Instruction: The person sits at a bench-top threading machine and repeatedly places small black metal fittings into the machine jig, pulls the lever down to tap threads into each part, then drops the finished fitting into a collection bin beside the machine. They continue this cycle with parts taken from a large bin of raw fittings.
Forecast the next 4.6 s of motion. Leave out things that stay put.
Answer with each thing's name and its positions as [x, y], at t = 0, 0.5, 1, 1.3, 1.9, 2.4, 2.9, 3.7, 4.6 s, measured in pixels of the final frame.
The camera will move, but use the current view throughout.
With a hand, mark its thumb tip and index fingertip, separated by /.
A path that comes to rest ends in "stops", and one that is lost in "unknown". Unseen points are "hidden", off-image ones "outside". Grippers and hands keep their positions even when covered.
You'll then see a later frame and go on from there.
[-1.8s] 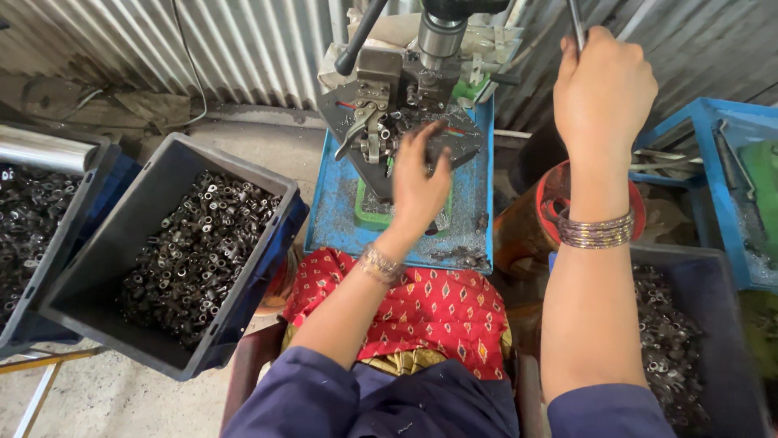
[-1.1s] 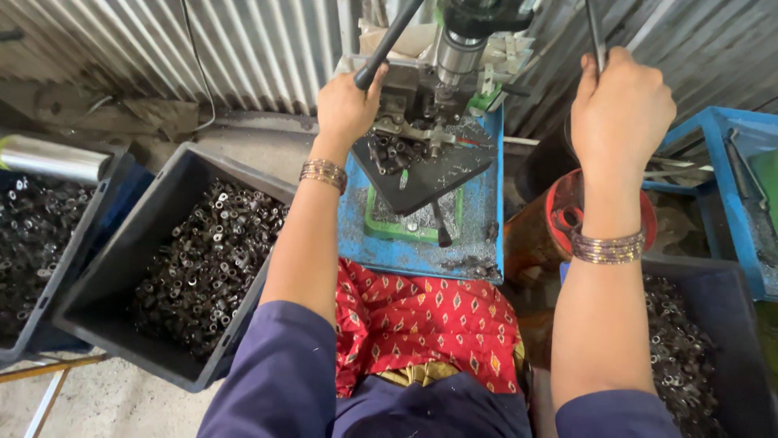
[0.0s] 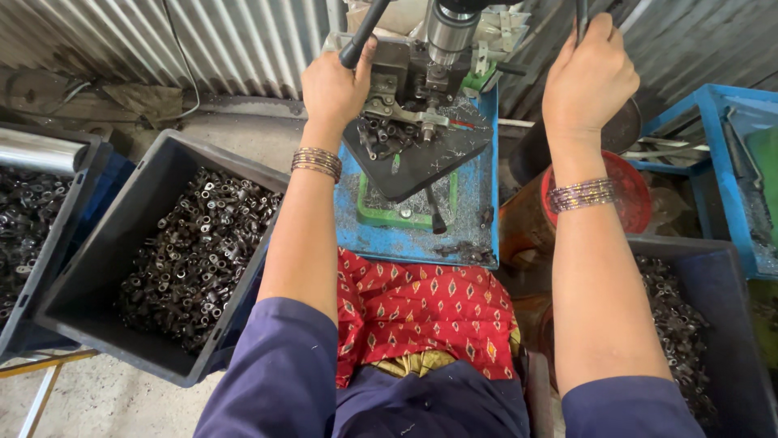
steel feed lever: [582, 17] [580, 17] [579, 15] [579, 13] [579, 8] outside outside [587, 16] hidden
metal toggle clamp: [391, 111] [391, 111] [392, 111] [393, 111] [394, 111] [393, 111] [369, 110] stops
left hand: [376, 44]/[352, 77] [376, 44]/[352, 77] [376, 43]/[354, 75] [375, 43]/[356, 74] [375, 46]/[367, 54] [372, 50]/[362, 47] [363, 142]/[354, 116] [432, 149]/[425, 127] [479, 172]/[480, 145]
right hand: [574, 34]/[593, 32] [571, 32]/[591, 29] [570, 33]/[592, 26] [569, 34]/[593, 20] [570, 31]/[592, 19] [564, 17]/[582, 5] [585, 28]/[598, 44] [580, 25]/[595, 36] [579, 27]/[590, 31]

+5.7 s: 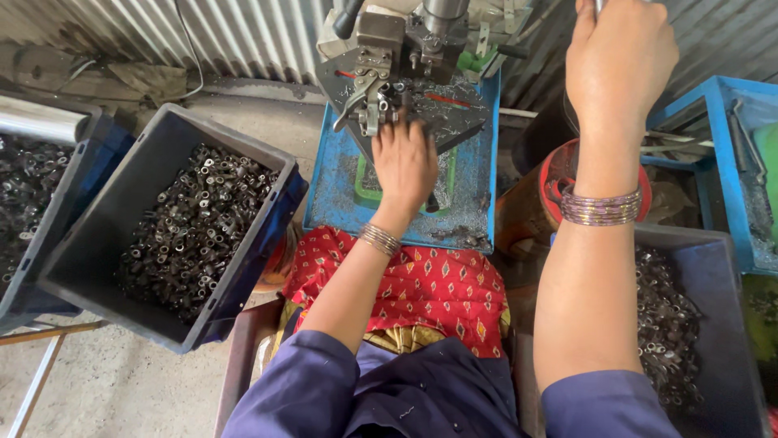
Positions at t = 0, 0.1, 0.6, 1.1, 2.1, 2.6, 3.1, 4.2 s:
metal toggle clamp: [367, 92] [367, 92] [367, 92] [367, 92] [395, 93] stops
small black metal fitting: hidden [408, 115] [419, 83] [413, 85] hidden hidden hidden hidden
left hand: [429, 139]/[418, 122] [439, 139]/[427, 123] [422, 87]/[415, 74] [419, 87]/[403, 67] [377, 29]/[352, 8] [391, 30]/[363, 57] stops
right hand: [590, 1]/[602, 9] [589, 0]/[605, 9] [588, 2]/[602, 9] [583, 2]/[604, 10] [592, 7]/[608, 28] [586, 9]/[600, 24] [587, 9]/[602, 18] [583, 11]/[600, 7]

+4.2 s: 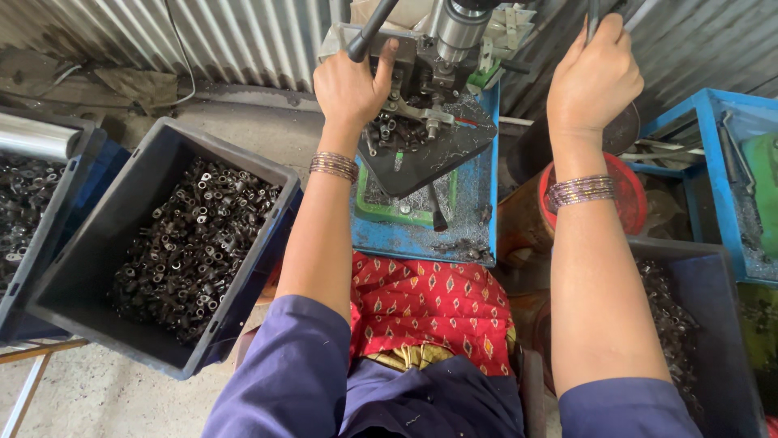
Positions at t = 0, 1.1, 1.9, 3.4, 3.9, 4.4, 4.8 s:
steel feed lever: [593, 17] [592, 11] [599, 3] [607, 31] stops
metal toggle clamp: [400, 108] [402, 109] [374, 88] [370, 108] stops
small black metal fitting: hidden hidden hidden hidden [441, 107] [419, 102] [421, 103]
left hand: [394, 42]/[366, 69] [395, 43]/[369, 68] [402, 126]/[386, 102] [418, 153]/[426, 123] [443, 119]/[439, 104] [428, 111]/[405, 94] [426, 116]/[407, 103]
right hand: [586, 29]/[603, 25] [586, 22]/[603, 21] [591, 36]/[606, 54] [597, 24]/[608, 28] [598, 25]/[612, 32] stops

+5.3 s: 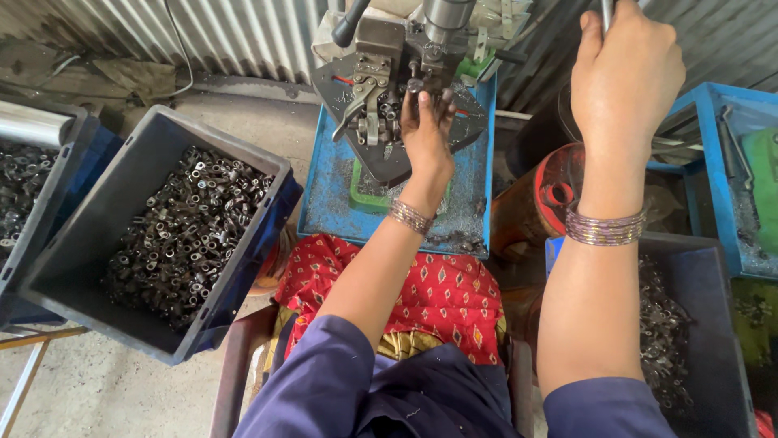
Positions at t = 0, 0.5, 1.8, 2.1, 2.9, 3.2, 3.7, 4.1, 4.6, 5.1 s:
steel feed lever: [607, 15] [603, 10] [587, 3] [587, 3] [588, 7] [587, 6] [584, 3] [581, 2] outside outside
metal toggle clamp: [367, 101] [367, 101] [393, 99] [394, 100] [395, 100] [395, 100] [393, 99] [394, 100] [389, 101] [365, 89]
left hand: [422, 94]/[415, 82] [420, 105]/[413, 85] [385, 31]/[372, 25] [386, 30]/[374, 27] [386, 27]/[370, 40] [384, 27]/[370, 41] [383, 27]/[370, 41] [381, 28]/[368, 46] [376, 31]/[367, 35] [381, 109]/[360, 86]
right hand: [592, 18]/[611, 20] [589, 19]/[608, 38] [580, 18]/[593, 30] [581, 17]/[592, 29] [582, 14]/[597, 17] [580, 14]/[595, 17] [578, 11]/[593, 17] [575, 8]/[590, 13] [560, 4]/outside [588, 21]/[614, 34]

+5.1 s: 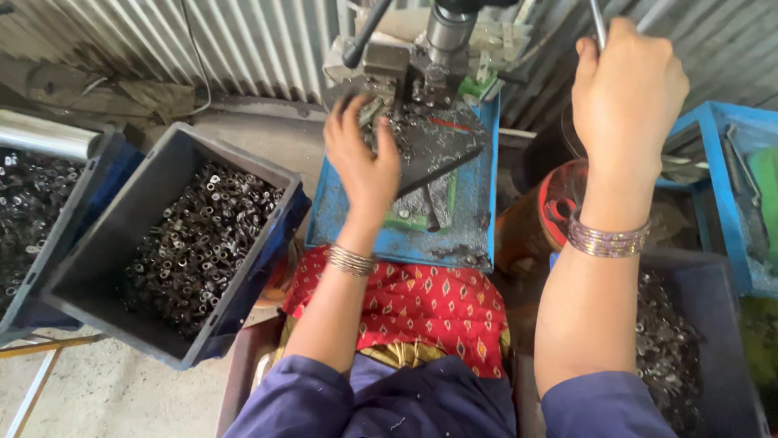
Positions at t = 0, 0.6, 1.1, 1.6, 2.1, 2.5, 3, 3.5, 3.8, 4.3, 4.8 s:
steel feed lever: [598, 22] [600, 27] [613, 35] [608, 34] [605, 35] [599, 25] [600, 25] [601, 19] [593, 22] stops
metal toggle clamp: [373, 107] [373, 116] [373, 116] [373, 116] [373, 116] [373, 116] [373, 116] [395, 114] stops
small black metal fitting: hidden [424, 118] [422, 151] hidden hidden hidden hidden hidden hidden hidden hidden
small black metal fitting: hidden hidden hidden hidden [394, 167] [427, 111] hidden hidden hidden hidden hidden
left hand: [388, 126]/[369, 104] [423, 126]/[418, 103] [426, 163]/[425, 140] [405, 188]/[398, 148] [407, 190]/[413, 168] [434, 117]/[429, 109] [459, 112]/[463, 112] [377, 48]/[361, 32] [388, 57]/[378, 58] [393, 55]/[375, 69] [392, 50]/[370, 74]
right hand: [584, 44]/[609, 56] [586, 41]/[609, 45] [607, 41]/[615, 43] [600, 40]/[612, 46] [598, 40]/[607, 44] [586, 42]/[606, 48] [588, 40]/[607, 48] [593, 42]/[610, 52] [586, 52]/[599, 54] [579, 48]/[593, 42] [580, 47]/[595, 32]

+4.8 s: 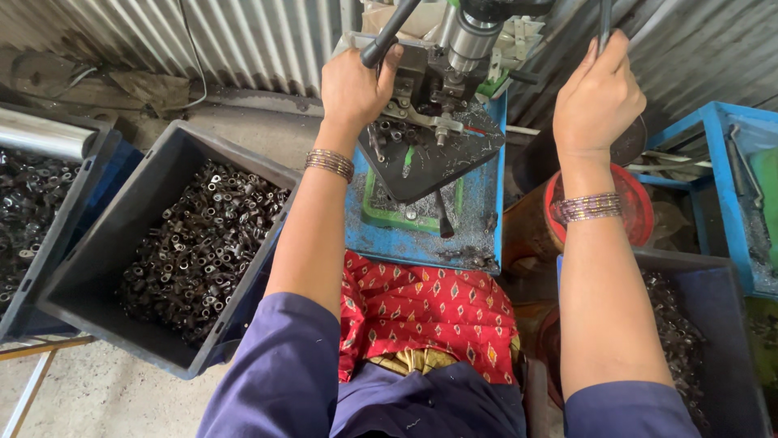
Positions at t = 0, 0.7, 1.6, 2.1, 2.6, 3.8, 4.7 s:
steel feed lever: [605, 24] [604, 26] [603, 22] [604, 4] [629, 12] hidden hidden
metal toggle clamp: [408, 116] [409, 115] [409, 114] [411, 116] [387, 120] stops
small black metal fitting: hidden hidden hidden hidden hidden [444, 187] [435, 213]
left hand: [401, 47]/[377, 71] [400, 45]/[379, 72] [399, 46]/[377, 77] [398, 49]/[394, 42] [360, 132]/[354, 120] [450, 201]/[431, 179] [448, 224]/[427, 202]
right hand: [596, 47]/[613, 32] [595, 41]/[612, 27] [595, 38]/[614, 23] [590, 29]/[610, 12] [618, 60]/[651, 11] [609, 61]/[620, 39] [601, 67]/[605, 74]

